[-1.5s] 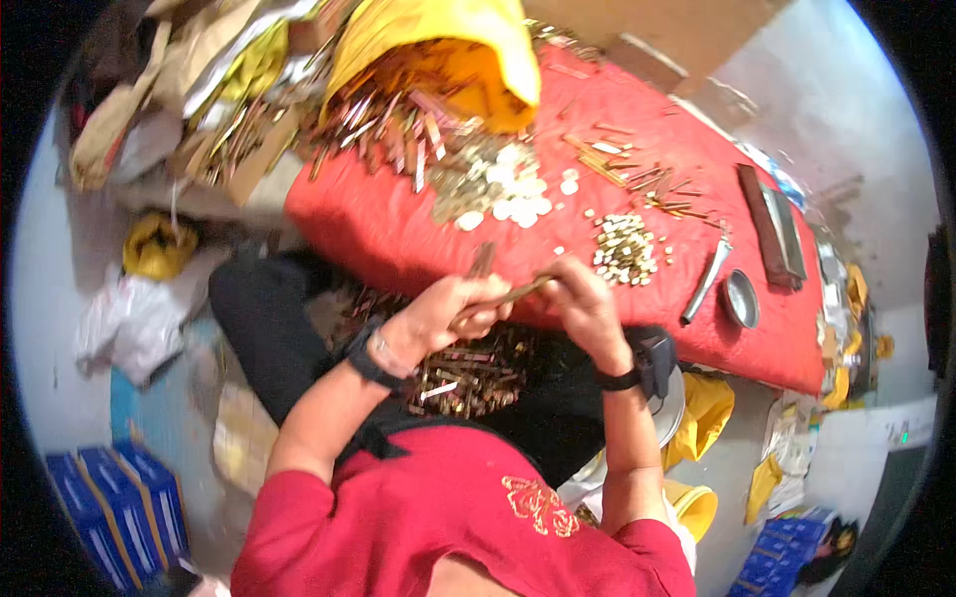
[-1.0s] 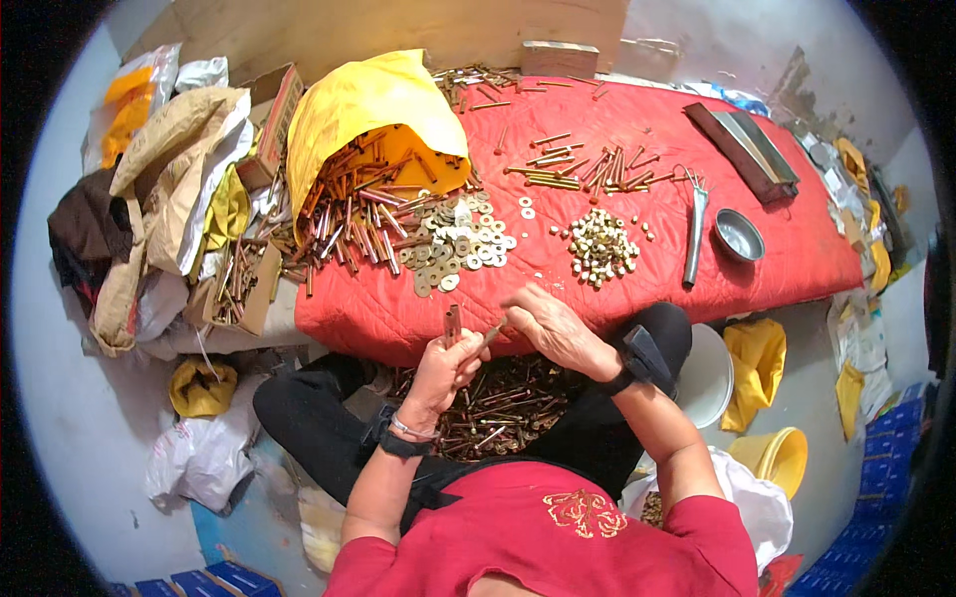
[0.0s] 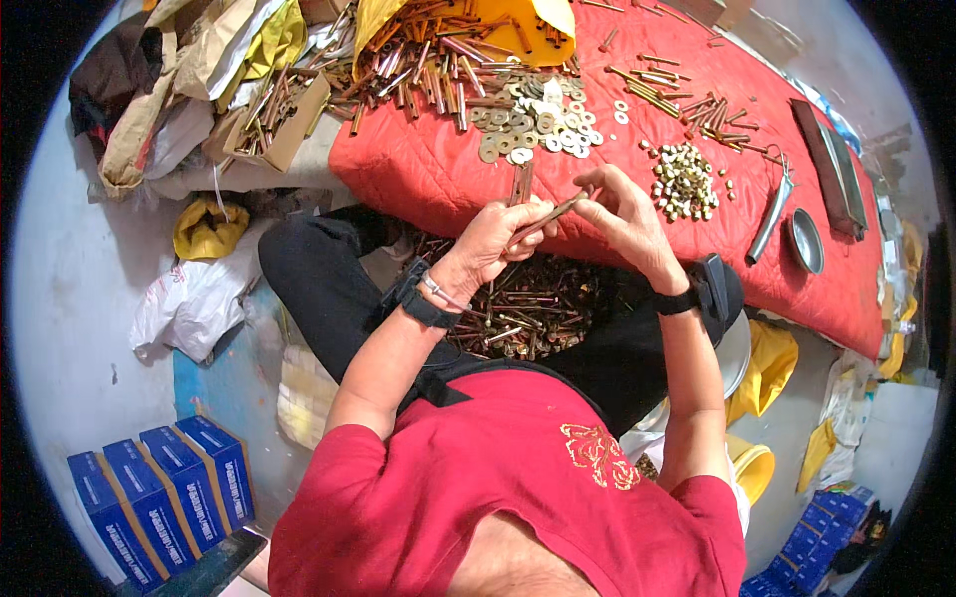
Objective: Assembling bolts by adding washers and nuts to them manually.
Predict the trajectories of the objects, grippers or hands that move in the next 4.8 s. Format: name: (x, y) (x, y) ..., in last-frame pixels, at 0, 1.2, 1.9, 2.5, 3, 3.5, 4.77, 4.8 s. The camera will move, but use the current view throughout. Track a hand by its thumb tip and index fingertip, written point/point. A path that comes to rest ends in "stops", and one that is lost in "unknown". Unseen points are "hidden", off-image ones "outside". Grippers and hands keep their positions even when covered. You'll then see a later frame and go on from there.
sleeved anchor bolt: (548, 218) (440, 267) (432, 236) (453, 208) (522, 243) hidden hidden hidden
left hand: (543, 206)/(547, 226) (451, 238)/(456, 266) (439, 247)/(447, 274) (459, 204)/(466, 233) (525, 238)/(521, 237) (506, 212)/(511, 232) (498, 222)/(504, 238) (492, 216)/(501, 233)
right hand: (582, 190)/(588, 197) (445, 265)/(426, 221) (426, 159)/(434, 166) (471, 160)/(453, 136) (531, 224)/(512, 222) (553, 133)/(539, 125) (639, 101)/(643, 95) (636, 101)/(643, 96)

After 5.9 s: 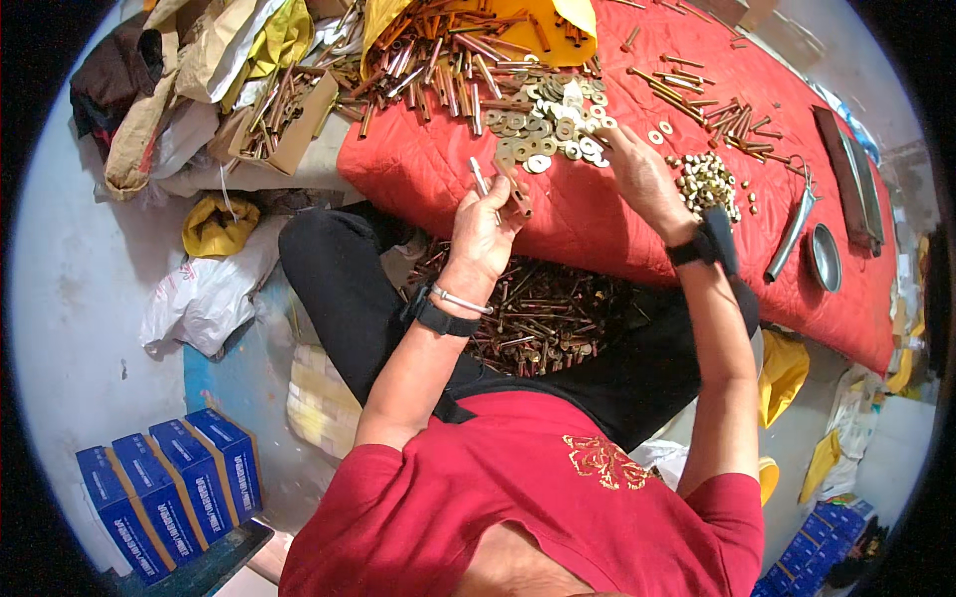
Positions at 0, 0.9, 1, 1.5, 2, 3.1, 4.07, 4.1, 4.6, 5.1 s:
copper-colored metal sleeve: (480, 178) (481, 180) (483, 179) (521, 193) (539, 192) (522, 151) (538, 201) (539, 200) (561, 217) (546, 207)
copper-colored anchor sleeve: (512, 188) (516, 190) (520, 190) (532, 223) (548, 226) (542, 179) (543, 240) (544, 239) (580, 244) (549, 245)
brass bolt: (600, 140) (605, 186) (603, 186) (603, 209) (592, 223) (546, 200) (582, 216) (586, 215) (595, 235) (586, 225)
flat metal washer: hidden (602, 183) (603, 189) hidden hidden (546, 202) hidden hidden hidden hidden
small brass nut: hidden hidden hidden hidden hidden (671, 160) (595, 211) (597, 211) stops
left hand: (500, 178)/(512, 174) (501, 183)/(507, 173) (501, 181)/(509, 169) (526, 210)/(538, 221) (548, 210)/(548, 216) (531, 154)/(550, 163) (547, 224)/(565, 238) (547, 224)/(566, 239) (570, 241)/(578, 243) (555, 227)/(564, 236)
right hand: (606, 153)/(599, 143) (610, 184)/(609, 181) (607, 172)/(609, 171) (612, 218)/(607, 202) (609, 231)/(602, 214) (679, 155)/(673, 140) (598, 217)/(591, 200) (600, 219)/(593, 201) (614, 222)/(617, 229) (604, 206)/(594, 170)

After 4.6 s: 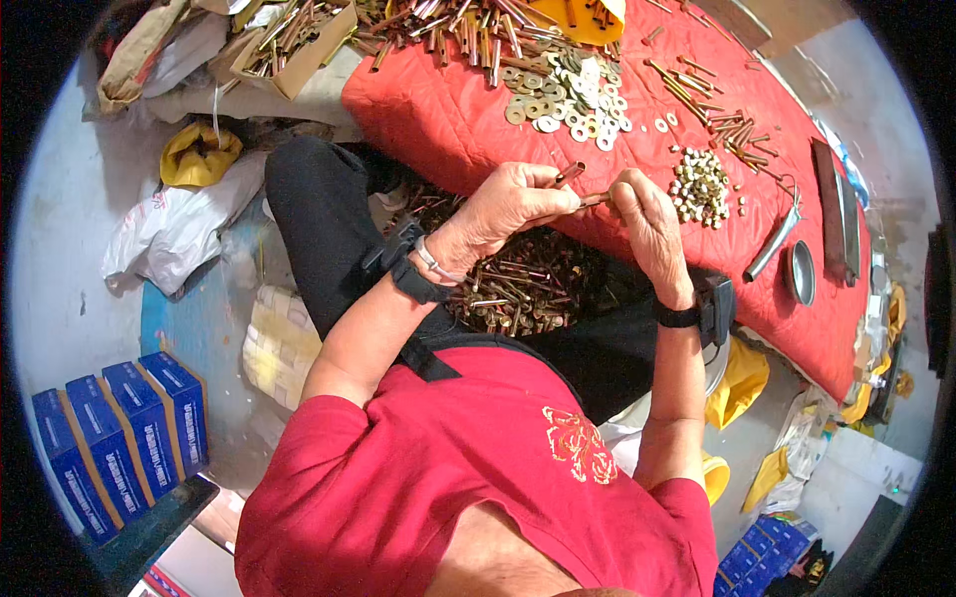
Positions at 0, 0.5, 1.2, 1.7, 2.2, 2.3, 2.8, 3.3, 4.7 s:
copper-colored metal sleeve: (569, 173) (554, 163) (549, 162) (546, 161) (545, 159) (539, 158) (496, 111) hidden hidden
copper-colored anchor sleeve: (584, 201) (551, 200) (548, 198) (545, 196) (540, 194) (544, 188) hidden hidden hidden
brass bolt: (599, 197) (590, 186) (581, 185) (574, 186) (568, 185) (575, 175) hidden hidden hidden
copper-colored anchor sleeve: hidden hidden hidden hidden hidden hidden hidden (500, 67) (537, 152)
brass bolt: hidden hidden hidden hidden hidden hidden hidden (698, 105) (604, 172)
small brass nut: (603, 179) (602, 183) (591, 182) (584, 183) (577, 182) (585, 174) hidden hidden hidden
left hand: (576, 196)/(581, 202) (561, 183)/(567, 194) (553, 187)/(552, 195) (550, 186)/(554, 197) (550, 180)/(556, 194) (544, 177)/(552, 192) (509, 121)/(507, 134) (509, 76)/(479, 73) (531, 139)/(544, 147)
right hand: (619, 188)/(619, 196) (611, 172)/(606, 138) (595, 172)/(597, 136) (590, 170)/(593, 136) (584, 161)/(583, 139) (587, 155)/(593, 128) (679, 110)/(686, 105) (696, 114)/(701, 108) (611, 181)/(607, 167)

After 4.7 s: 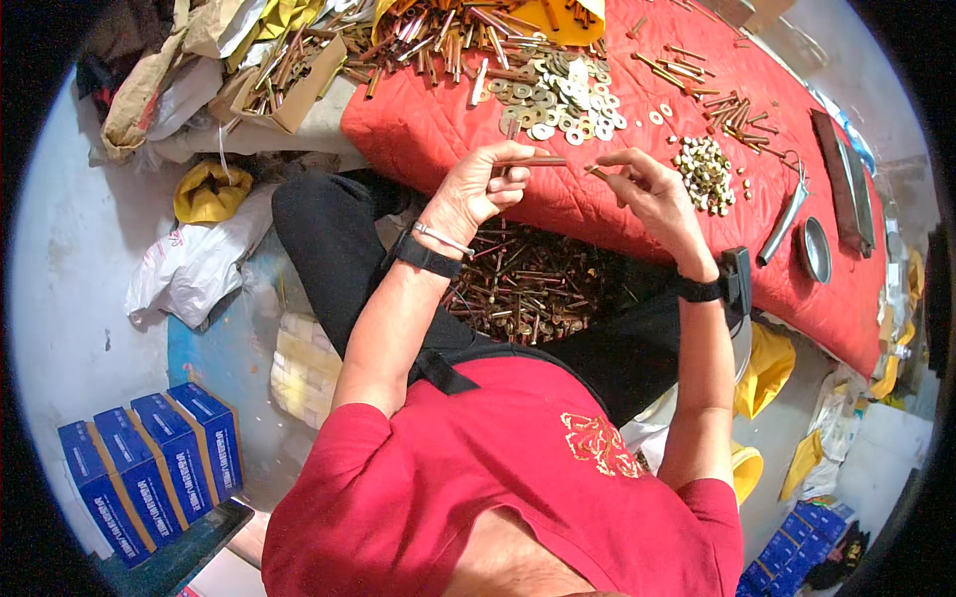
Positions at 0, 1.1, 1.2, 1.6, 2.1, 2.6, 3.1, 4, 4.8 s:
copper-colored metal sleeve: hidden (517, 131) (510, 128) (519, 142) (525, 160) (517, 170) (531, 172) (526, 170) (536, 163)
copper-colored anchor sleeve: (533, 161) (544, 160) (530, 153) (536, 174) (532, 198) (530, 207) (537, 211) (528, 210) (541, 201)
brass bolt: (600, 173) (547, 179) (545, 124) (563, 147) (571, 175) (562, 191) (567, 199) (559, 197) (571, 188)
small brass nut: hidden hidden (671, 126) (619, 119) (581, 170) hidden hidden hidden hidden
left hand: (525, 149)/(540, 155) (532, 130)/(553, 142) (523, 133)/(548, 146) (537, 154)/(557, 164) (541, 178)/(559, 197) (535, 190)/(539, 203) (546, 189)/(549, 204) (540, 190)/(550, 206) (546, 183)/(555, 201)
right hand: (608, 181)/(603, 168) (662, 121)/(658, 111) (678, 138)/(672, 128) (626, 136)/(621, 119) (590, 167)/(585, 157) (582, 174)/(582, 153) (577, 180)/(576, 140) (573, 178)/(575, 145) (581, 168)/(576, 139)

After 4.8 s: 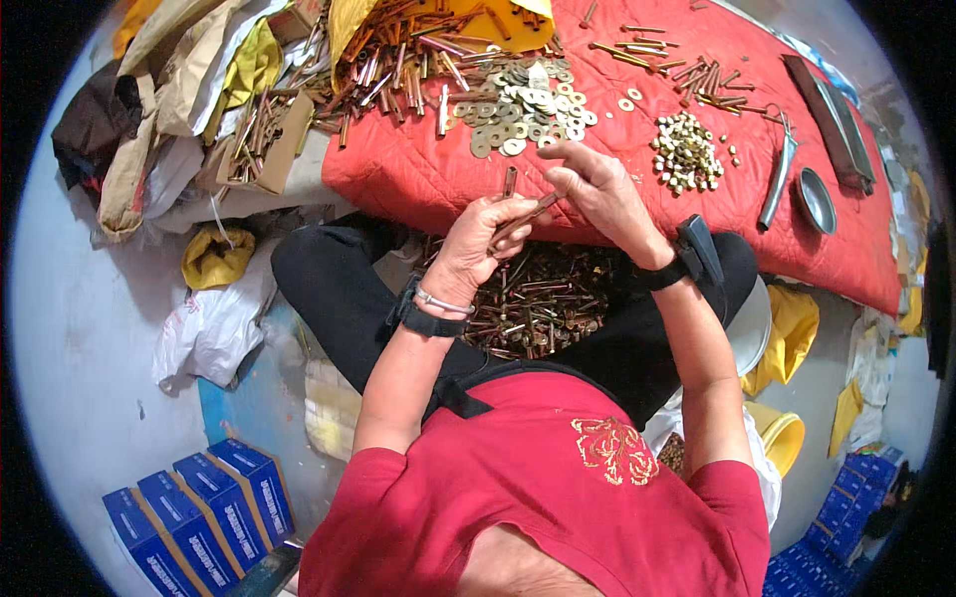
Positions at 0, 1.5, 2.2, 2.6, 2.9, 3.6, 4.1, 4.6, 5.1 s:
copper-colored metal sleeve: (509, 182) hidden (435, 170) (446, 169) (447, 170) (516, 176) (472, 162) (509, 181) (521, 188)
copper-colored anchor sleeve: hidden (434, 117) (463, 172) (483, 171) (486, 166) (550, 183) (488, 187) (530, 194) (543, 203)
brass bolt: hidden (687, 74) (559, 149) (555, 141) (566, 163) (575, 198) (496, 154) (549, 176) (560, 187)
flat metal washer: hidden hidden (548, 144) (554, 149) (561, 162) (578, 198) hidden hidden hidden
small brass nut: hidden hidden hidden hidden hidden hidden (657, 114) (559, 172) (569, 182)
left hand: (522, 200)/(535, 216) (442, 122)/(419, 126) (455, 173)/(465, 169) (474, 171)/(480, 162) (476, 164)/(481, 164) (541, 175)/(542, 181) (483, 167)/(502, 169) (522, 193)/(526, 197) (535, 203)/(536, 208)
right hand: (553, 178)/(543, 150) (678, 87)/(678, 90) (572, 154)/(563, 146) (552, 143)/(547, 139) (572, 165)/(570, 155) (569, 131)/(554, 123) (659, 120)/(660, 109) (570, 166)/(559, 153) (573, 186)/(572, 172)

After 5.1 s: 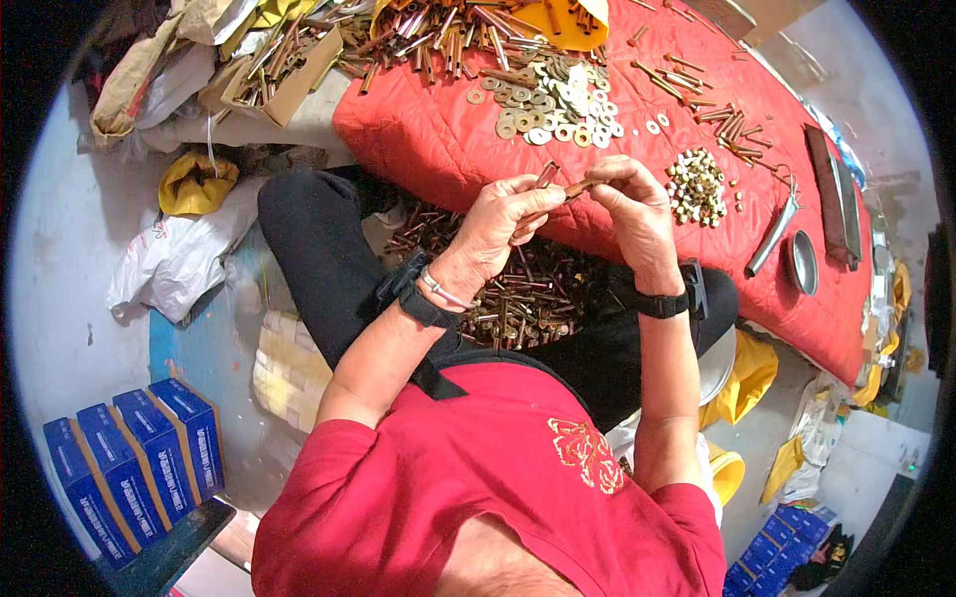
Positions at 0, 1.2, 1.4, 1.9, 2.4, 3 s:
copper-colored anchor sleeve: (563, 196) (553, 209) (556, 197) (547, 203) stops
brass bolt: (584, 185) (576, 203) (581, 188) (576, 191) (576, 188) (566, 190)
small brass nut: (593, 182) (585, 203) (592, 184) (586, 186) (585, 184) hidden
right hand: (596, 187)/(599, 174) (586, 182)/(579, 151) (599, 172)/(599, 136) (601, 171)/(603, 138) (597, 165)/(596, 136) (581, 173)/(576, 144)

